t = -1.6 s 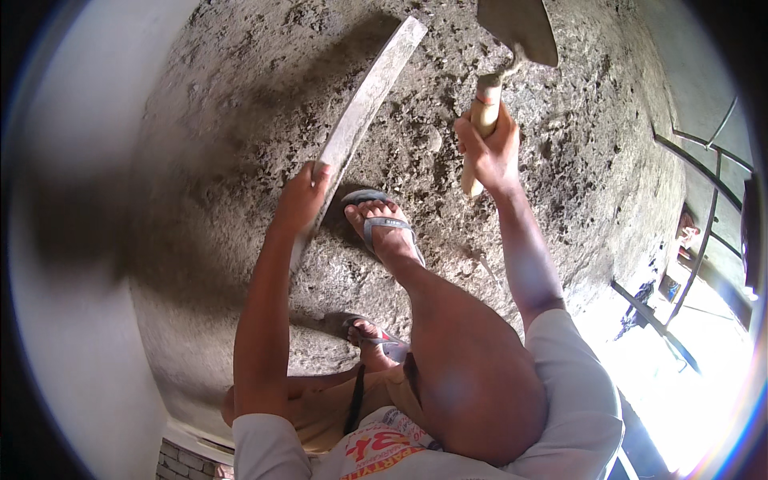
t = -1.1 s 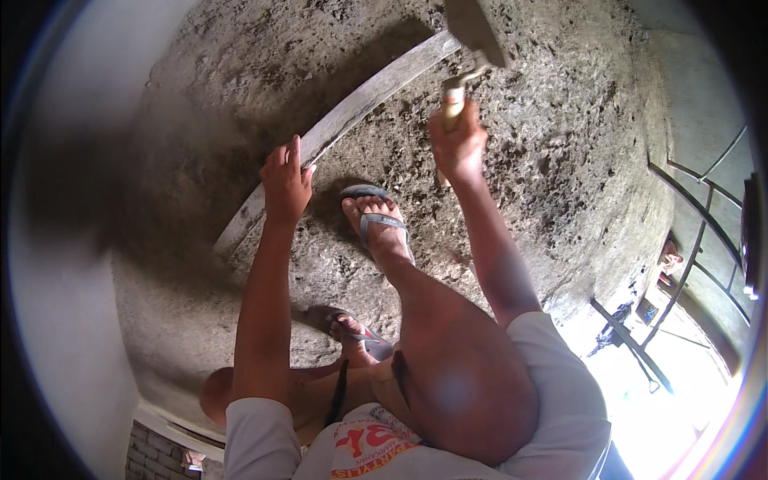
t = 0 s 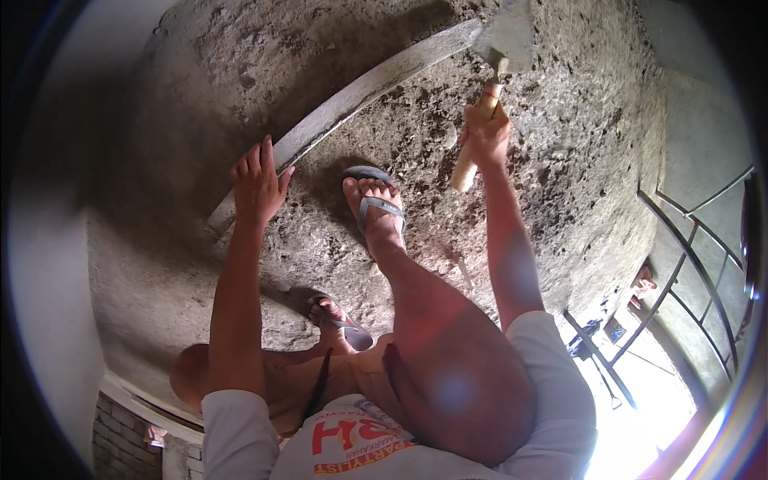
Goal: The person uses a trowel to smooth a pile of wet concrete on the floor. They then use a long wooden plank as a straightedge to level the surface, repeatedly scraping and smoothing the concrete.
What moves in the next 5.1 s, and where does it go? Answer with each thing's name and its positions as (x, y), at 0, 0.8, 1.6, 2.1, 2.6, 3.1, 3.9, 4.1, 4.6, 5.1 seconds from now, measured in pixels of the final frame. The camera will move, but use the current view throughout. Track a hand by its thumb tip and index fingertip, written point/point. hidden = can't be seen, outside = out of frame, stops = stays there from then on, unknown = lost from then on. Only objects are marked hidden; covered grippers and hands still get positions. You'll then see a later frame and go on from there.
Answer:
pointed trowel with wooden handle: (498, 77) (433, 98) (379, 182) (378, 205) (424, 184) (455, 135) (460, 139) (428, 149) (478, 176) (401, 164)
long gray straightedge plank: (336, 110) (335, 112) (357, 140) (378, 146) (376, 157) (379, 147) (360, 153) (358, 148) (349, 151) (351, 141)
left hand: (289, 167)/(267, 137) (292, 166)/(270, 141) (327, 245)/(285, 207) (350, 262)/(298, 229) (362, 267)/(305, 235) (346, 253)/(301, 230) (333, 250)/(296, 229) (333, 248)/(294, 227) (334, 245)/(295, 223) (331, 245)/(294, 220)
right hand: (467, 111)/(470, 112) (423, 135)/(429, 132) (397, 215)/(404, 195) (397, 209)/(406, 192) (440, 212)/(444, 195) (435, 178)/(438, 171) (426, 196)/(432, 191) (414, 200)/(420, 198) (413, 221)/(418, 216) (397, 218)/(398, 200)

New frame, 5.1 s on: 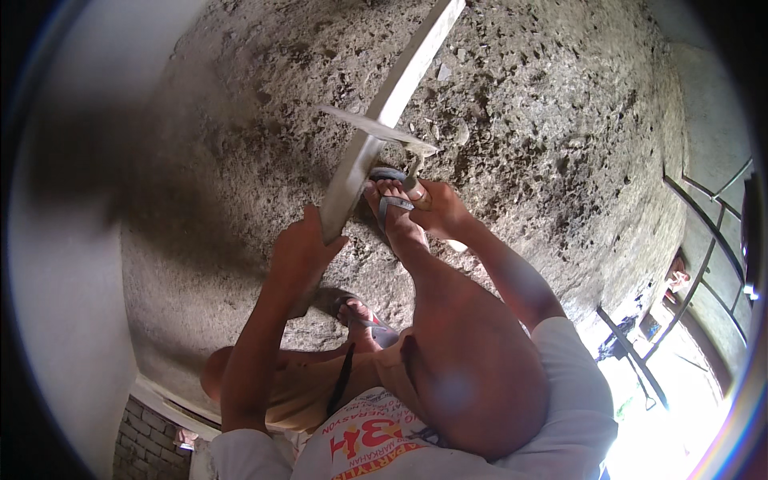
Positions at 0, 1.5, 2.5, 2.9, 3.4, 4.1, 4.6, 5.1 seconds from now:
pointed trowel with wooden handle: (414, 162) (526, 143) (466, 155) (452, 157) (463, 131) (527, 126) (559, 98) (560, 13)
long gray straightedge plank: (365, 144) (365, 150) (378, 116) (389, 103) (407, 99) (434, 80) (423, 40) (434, 47)
left hand: (351, 242)/(317, 221) (360, 251)/(365, 233) (360, 208)/(370, 208) (380, 182)/(387, 181) (388, 176)/(400, 174) (408, 158)/(407, 149) (363, 106)/(346, 76) (368, 123)/(351, 96)
right hand: (413, 214)/(414, 197) (435, 216)/(440, 210) (415, 213)/(417, 207) (425, 207)/(428, 200) (448, 191)/(447, 187) (497, 165)/(506, 158) (515, 126)/(523, 121) (509, 34)/(514, 35)

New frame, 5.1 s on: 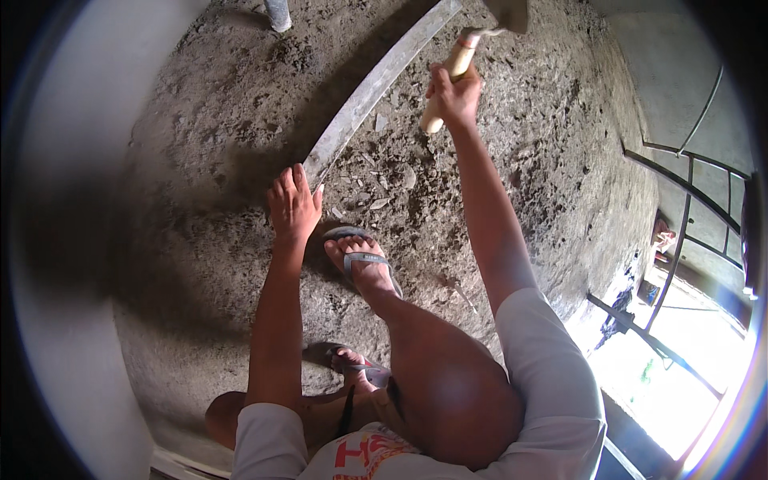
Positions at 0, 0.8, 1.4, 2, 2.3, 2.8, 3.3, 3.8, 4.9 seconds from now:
pointed trowel with wooden handle: (478, 34) (412, 50) (432, 76) (387, 88) (370, 100) (372, 131) (350, 142) (371, 136) (351, 158)
long gray straightedge plank: (364, 98) (336, 104) (337, 102) (314, 120) (299, 129) (298, 133) (284, 134) (282, 143) (263, 149)
left hand: (317, 187)/(296, 165) (318, 188)/(296, 161) (313, 189)/(289, 165) (312, 196)/(288, 171) (310, 197)/(284, 174) (311, 201)/(280, 182) (307, 204)/(279, 188) (306, 201)/(277, 186) (305, 202)/(270, 189)
right hand: (430, 70)/(436, 69) (402, 87)/(407, 89) (391, 119)/(391, 120) (372, 149)/(374, 145) (371, 156)/(371, 152) (355, 187)/(358, 183) (351, 201)/(358, 197) (351, 201)/(355, 196) (346, 218)/(347, 210)

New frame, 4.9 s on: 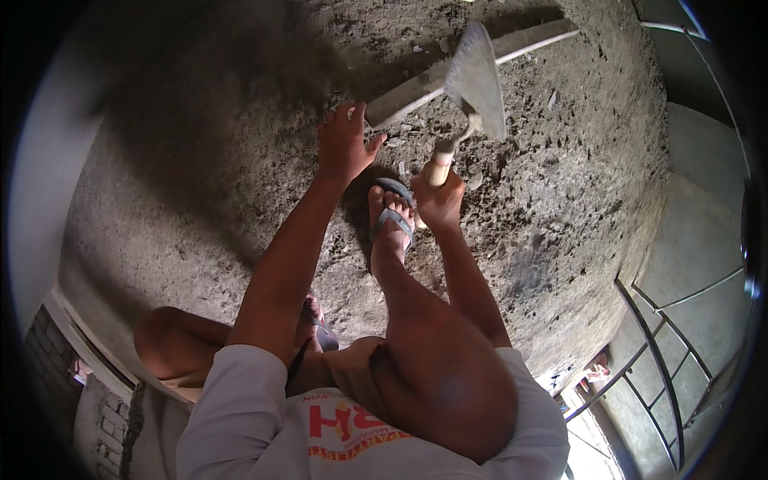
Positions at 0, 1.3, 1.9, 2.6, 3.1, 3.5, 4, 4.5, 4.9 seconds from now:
pointed trowel with wooden handle: (460, 134) (426, 117) (423, 111) (485, 133) (492, 179) (531, 284) (575, 382) (570, 328) (530, 306)
long gray straightedge plank: (454, 70) (473, 54) (473, 54) (467, 65) (524, 73) (594, 131) (597, 116) (561, 186) (538, 226)
left hand: (383, 139)/(365, 105) (354, 132)/(342, 108) (322, 140)/(314, 122) (390, 123)/(374, 90) (404, 147)/(392, 126) (487, 159)/(473, 164) (531, 138)/(522, 136) (474, 223)/(466, 219) (445, 208)/(445, 225)
right hand: (418, 177)/(422, 172) (410, 177)/(415, 178) (419, 177)/(422, 172) (462, 181)/(464, 180) (462, 220)/(476, 213) (501, 299)/(501, 298) (564, 380)/(552, 383) (547, 350)/(540, 338) (493, 337)/(490, 327)

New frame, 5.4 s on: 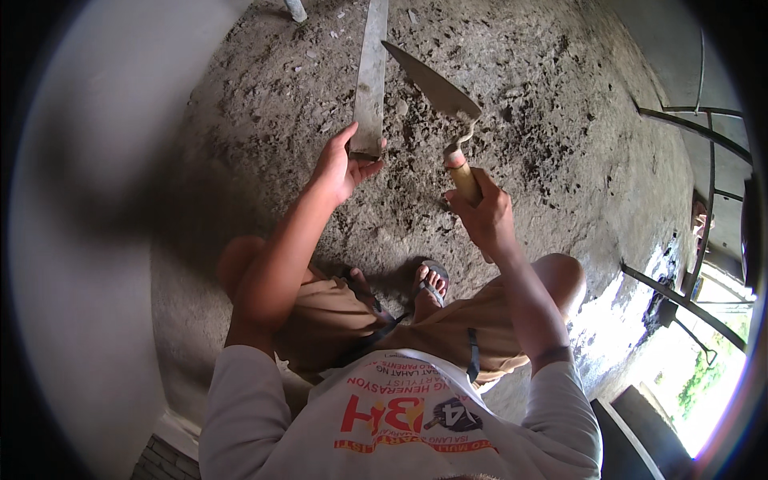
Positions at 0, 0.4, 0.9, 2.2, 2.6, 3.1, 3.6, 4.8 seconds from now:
pointed trowel with wooden handle: (458, 138) (469, 150) (437, 133) (440, 136) (362, 161) (458, 132) (545, 158) (473, 66)
long gray straightedge plank: (372, 70) (371, 66) (362, 69) (349, 75) (345, 74) (382, 94) (407, 81) (370, 119)
left hand: (355, 123)/(372, 130) (375, 124)/(382, 126) (377, 132)/(380, 127) (321, 135)/(348, 135) (295, 135)/(339, 134) (348, 124)/(354, 127) (410, 180)/(380, 168) (280, 247)/(279, 237)
right hand: (453, 194)/(468, 176) (452, 198)/(467, 181) (404, 187)/(409, 176) (428, 209)/(432, 201) (388, 202)/(391, 196) (446, 177)/(451, 175) (548, 141)/(548, 149) (454, 61)/(456, 65)

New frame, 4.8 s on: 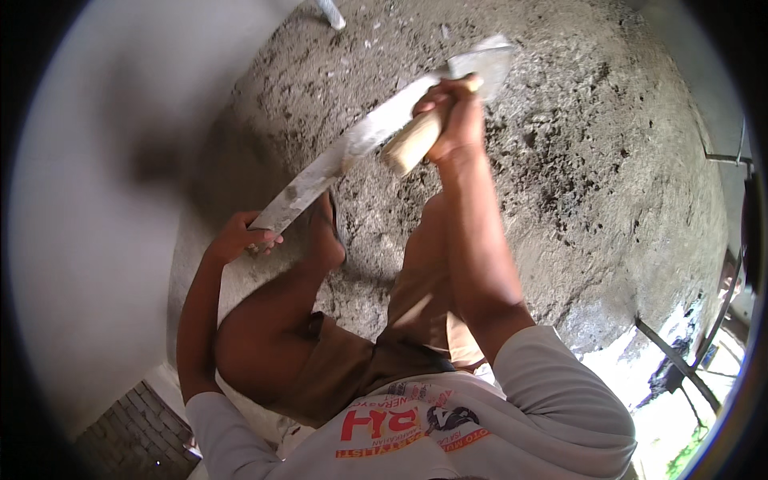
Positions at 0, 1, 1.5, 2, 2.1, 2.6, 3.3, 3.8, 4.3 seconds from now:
pointed trowel with wooden handle: (466, 86) (486, 126) (444, 131) (487, 131) (485, 137) (501, 142) (470, 150) (465, 143) (461, 138)
long gray straightedge plank: (370, 132) (398, 139) (400, 138) (401, 133) (413, 133) (407, 129) (390, 139) stops
left hand: (278, 233)/(282, 225) (298, 163)/(300, 171) (299, 160)/(298, 169) (319, 164)/(305, 154) (320, 170)/(305, 151) (361, 158)/(355, 131) (366, 159)/(359, 138) stops
right hand: (446, 81)/(449, 85) (433, 147)/(437, 150) (426, 158)/(428, 162) (457, 153)/(460, 158) (455, 158)/(458, 163) (465, 151)/(469, 156) (434, 164)/(437, 164) stops

